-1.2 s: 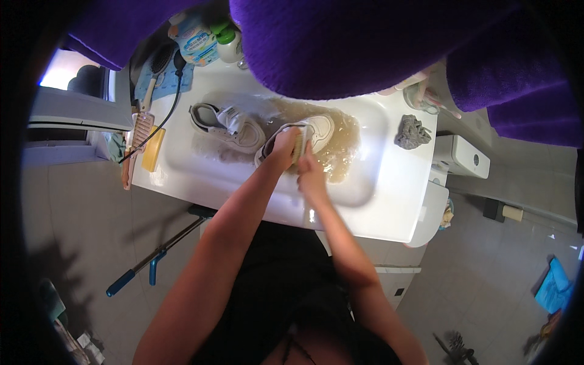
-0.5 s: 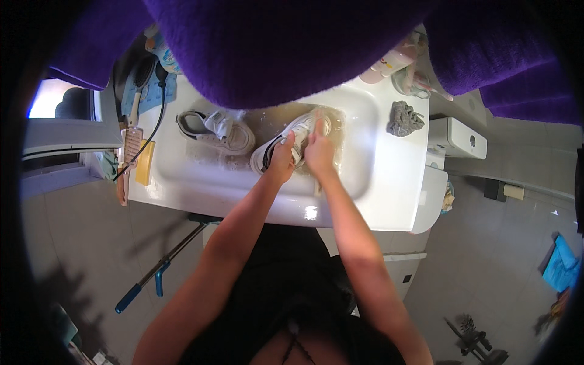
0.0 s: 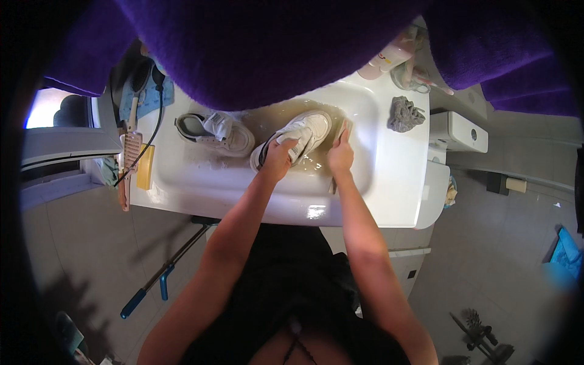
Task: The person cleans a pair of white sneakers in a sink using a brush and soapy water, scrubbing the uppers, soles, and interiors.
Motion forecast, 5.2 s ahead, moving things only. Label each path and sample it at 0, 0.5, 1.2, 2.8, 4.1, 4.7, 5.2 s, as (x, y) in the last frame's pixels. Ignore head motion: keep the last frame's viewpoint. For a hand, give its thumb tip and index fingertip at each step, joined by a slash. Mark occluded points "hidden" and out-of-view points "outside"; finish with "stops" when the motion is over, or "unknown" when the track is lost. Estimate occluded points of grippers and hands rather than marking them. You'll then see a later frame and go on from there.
white sneaker with black heel: (292, 141) (290, 138) (291, 136) (287, 152) (290, 155) (290, 156) (292, 147)
beige scrubbing brush: (341, 145) (318, 134) (301, 149) (309, 150) (278, 148) (350, 142) (298, 115)
left hand: (295, 138)/(297, 131) (294, 137)/(297, 131) (283, 133)/(289, 132) (291, 159)/(290, 163) (289, 161)/(290, 166) (287, 160)/(287, 169) (305, 162)/(300, 170)
right hand: (335, 142)/(344, 124) (313, 133)/(320, 112) (296, 150)/(301, 135) (304, 158)/(301, 137) (289, 155)/(270, 140) (349, 141)/(343, 128) (300, 130)/(292, 107)

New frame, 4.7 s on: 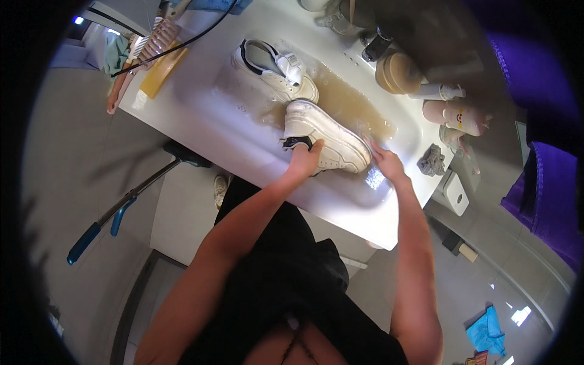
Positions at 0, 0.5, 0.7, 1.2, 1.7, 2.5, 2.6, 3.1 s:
white sneaker with black heel: (324, 139) (336, 134) (334, 132) (359, 125) (368, 140) stops
beige scrubbing brush: (376, 154) (370, 114) (366, 147) (375, 149) (403, 148) (374, 165) (391, 154) (397, 151)
left hand: (322, 142)/(312, 149) (341, 155)/(329, 159) (347, 151)/(335, 148) (366, 122)/(363, 138) (381, 154)/(370, 163) (369, 142)/(364, 154) (371, 144)/(366, 157) (371, 139)/(372, 146)
right hand: (377, 153)/(376, 139) (363, 128)/(370, 104) (363, 153)/(375, 134) (370, 162)/(389, 141) (391, 160)/(407, 144) (367, 177)/(387, 159) (379, 167)/(398, 150) (381, 165)/(400, 146)

